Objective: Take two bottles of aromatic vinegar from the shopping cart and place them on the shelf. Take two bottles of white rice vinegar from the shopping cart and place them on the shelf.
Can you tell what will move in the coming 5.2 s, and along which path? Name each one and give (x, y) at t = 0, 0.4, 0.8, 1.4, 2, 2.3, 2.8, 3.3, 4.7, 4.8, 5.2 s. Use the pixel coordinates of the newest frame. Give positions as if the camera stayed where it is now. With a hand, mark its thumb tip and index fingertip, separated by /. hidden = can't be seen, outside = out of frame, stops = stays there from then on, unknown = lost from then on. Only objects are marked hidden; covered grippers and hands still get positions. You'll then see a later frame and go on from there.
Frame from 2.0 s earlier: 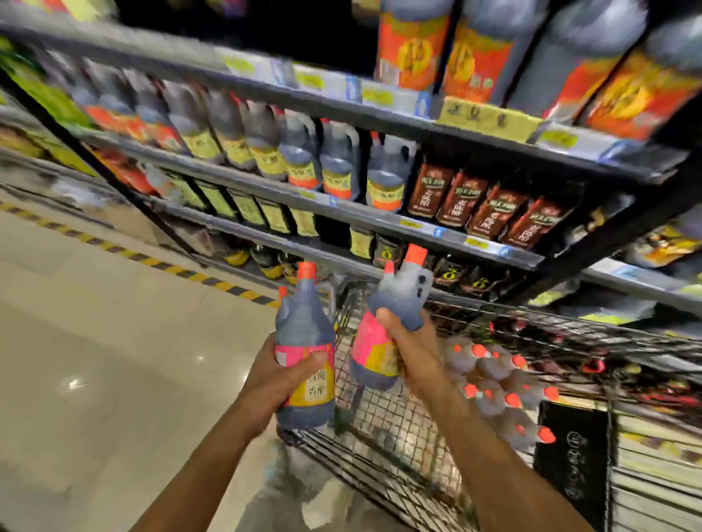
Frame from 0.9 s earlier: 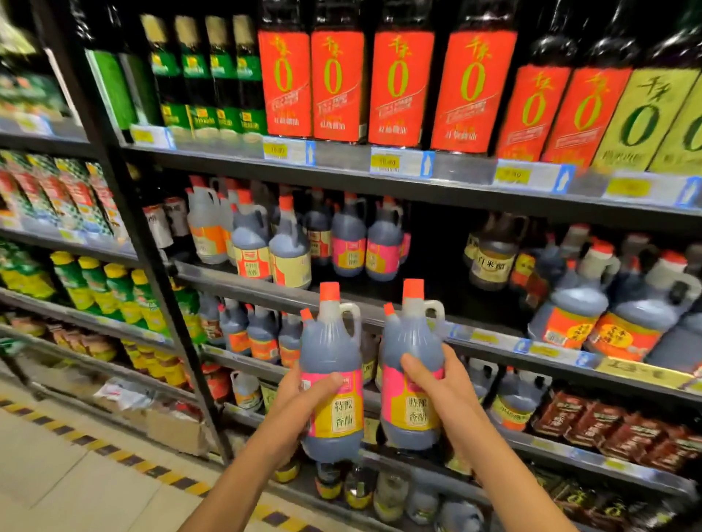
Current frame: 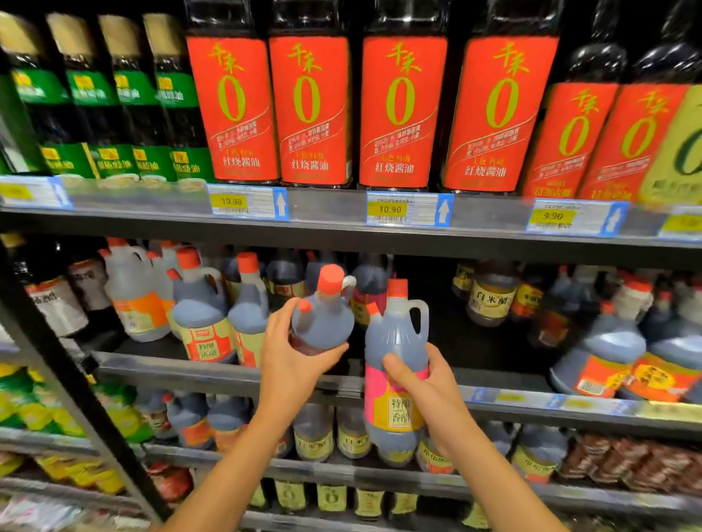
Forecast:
dark vinegar jug with pink label: (396, 373) (398, 373) (396, 360) (389, 322) (379, 325) (381, 325) (367, 330) stops
left hand: (347, 345)/(309, 301) (348, 336)/(312, 325) (339, 339)/(306, 321) (312, 386)/(298, 378) (309, 387)/(297, 379) (301, 388)/(297, 369) outside outside outside outside outside
right hand: (386, 360)/(397, 344) (386, 359)/(401, 341) (376, 366)/(397, 334) (356, 336)/(403, 301) (340, 335)/(397, 312) (365, 359)/(391, 337) outside unknown

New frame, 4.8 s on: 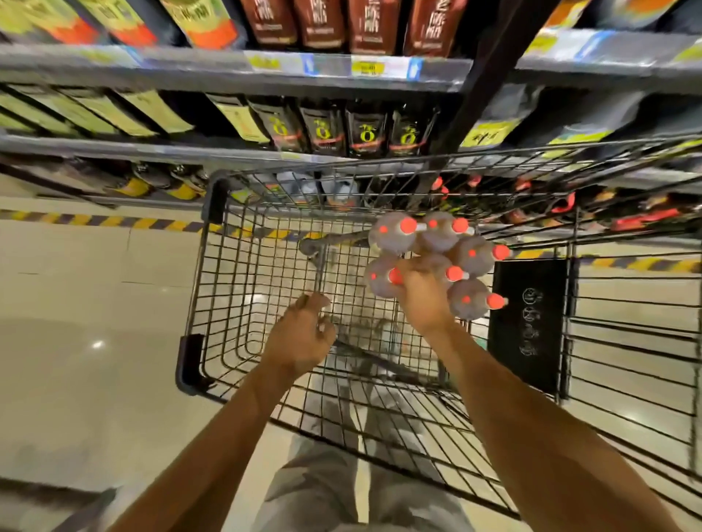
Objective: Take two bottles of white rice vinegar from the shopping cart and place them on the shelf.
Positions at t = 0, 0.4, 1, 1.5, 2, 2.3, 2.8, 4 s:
white rice vinegar jug with yellow label: (384, 276) (364, 309) (337, 334) (321, 329) (322, 327) (307, 336) (74, 370) hidden
white rice vinegar jug with yellow label: (437, 269) (434, 271) (431, 274) (384, 294) (387, 294) (383, 296) (145, 288) hidden
left hand: (330, 323)/(329, 301) (384, 334)/(352, 284) (360, 330)/(356, 316) (341, 322)/(336, 312) (335, 319)/(332, 314) (319, 321)/(322, 325) (92, 330)/(126, 309) unknown
right hand: (401, 283)/(396, 279) (387, 260)/(390, 269) (449, 291)/(447, 262) (393, 305)/(393, 288) (374, 325)/(400, 281) (372, 309)/(388, 284) (86, 273)/(171, 215) unknown

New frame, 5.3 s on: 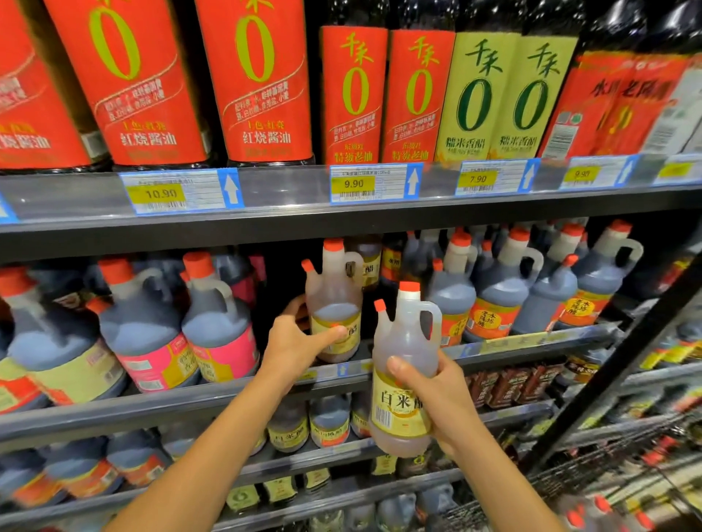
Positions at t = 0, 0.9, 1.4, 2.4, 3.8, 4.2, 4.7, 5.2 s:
white rice vinegar jug with yellow label: (333, 305) (377, 277) stops
white rice vinegar jug with yellow label: (404, 375) (409, 368) (344, 321) (321, 306) (329, 287) stops
left hand: (347, 332)/(314, 301) (362, 315)/(340, 291) (309, 406)/(296, 378) (309, 398)/(299, 376) (309, 400)/(301, 377) (309, 398)/(299, 376) (336, 462)/(331, 435) outside
right hand: (390, 368)/(395, 348) (393, 367)/(403, 343) (324, 305)/(335, 309) (303, 333)/(341, 310) (322, 307)/(350, 312) (344, 334)/(354, 331) (408, 431)/(409, 413) outside

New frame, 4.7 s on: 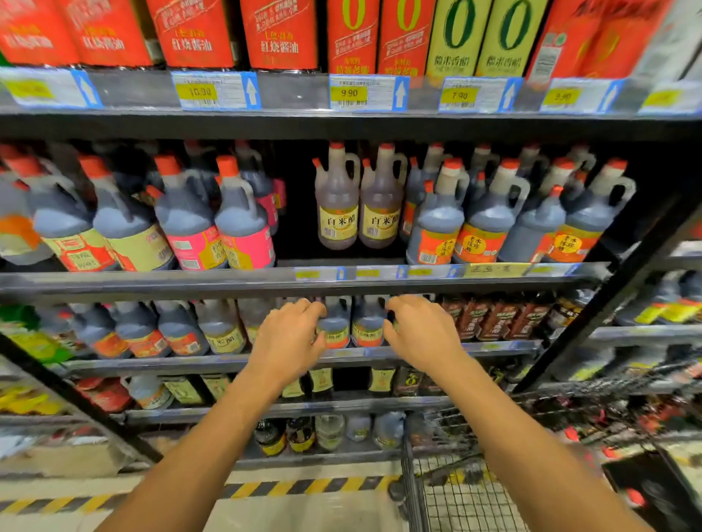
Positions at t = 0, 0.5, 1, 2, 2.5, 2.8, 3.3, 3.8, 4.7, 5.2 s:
white rice vinegar jug with yellow label: hidden hidden (518, 453) (518, 453) (523, 452) (529, 467) (572, 517) (557, 503) (248, 452) (302, 254)
white rice vinegar jug with yellow label: hidden hidden (604, 508) (604, 508) (596, 507) (606, 514) (642, 503) (598, 457) (381, 390) (385, 277)
left hand: (323, 329)/(323, 312) (436, 503)/(434, 496) (558, 524)/(549, 513) (546, 493)/(489, 457) (546, 474)/(504, 442) (548, 494)/(511, 463) (593, 527)/(535, 508) (565, 499)/(503, 476) (287, 441)/(246, 384) (327, 281)/(287, 228)
right hand: (384, 315)/(389, 306) (554, 522)/(558, 513) outside (592, 525)/(611, 520) (583, 518)/(595, 506) (593, 531)/(597, 512) (634, 503)/(611, 487) (592, 452)/(558, 422) (349, 387)/(380, 344) (363, 269)/(390, 251)

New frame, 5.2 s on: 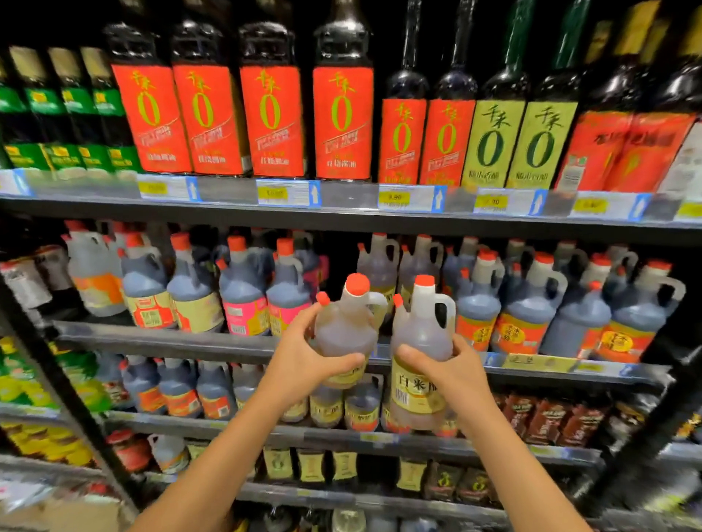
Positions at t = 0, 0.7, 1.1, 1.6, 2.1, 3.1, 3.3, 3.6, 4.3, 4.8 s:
white rice vinegar jug with yellow label: (344, 332) (343, 298) (343, 294) (343, 292) (341, 288) stops
white rice vinegar jug with yellow label: (420, 360) (412, 334) (410, 336) (410, 334) (411, 333) (410, 330) (409, 329) (410, 303) (411, 296) (416, 297)
left hand: (365, 360)/(331, 305) (363, 313)/(332, 286) (360, 298)/(330, 292) (351, 315)/(334, 310) (360, 323)/(332, 307) (355, 338)/(350, 316) (360, 343)/(351, 319) (355, 350)/(341, 336) (357, 353)/(343, 345) (356, 355)/(342, 346)
right hand: (399, 350)/(425, 333) (395, 328)/(418, 314) (392, 332)/(415, 318) (395, 330)/(414, 317) (396, 331)/(414, 317) (396, 330)/(413, 315) (396, 328)/(414, 314) (395, 315)/(414, 289) (394, 306)/(423, 298) (403, 319)/(426, 304)

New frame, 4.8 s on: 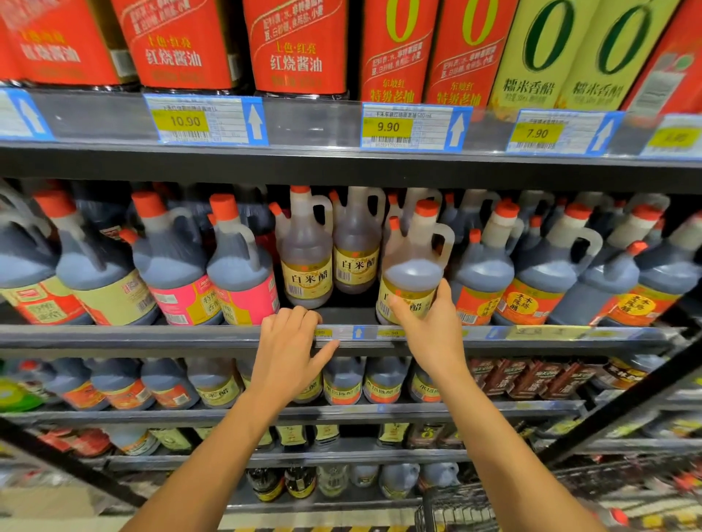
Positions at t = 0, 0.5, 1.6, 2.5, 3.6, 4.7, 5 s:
left hand: (334, 341)/(316, 329) (328, 407)/(331, 390) outside outside outside outside outside
right hand: (393, 296)/(420, 273) (433, 431)/(435, 405) outside (610, 526)/(608, 525) outside outside outside

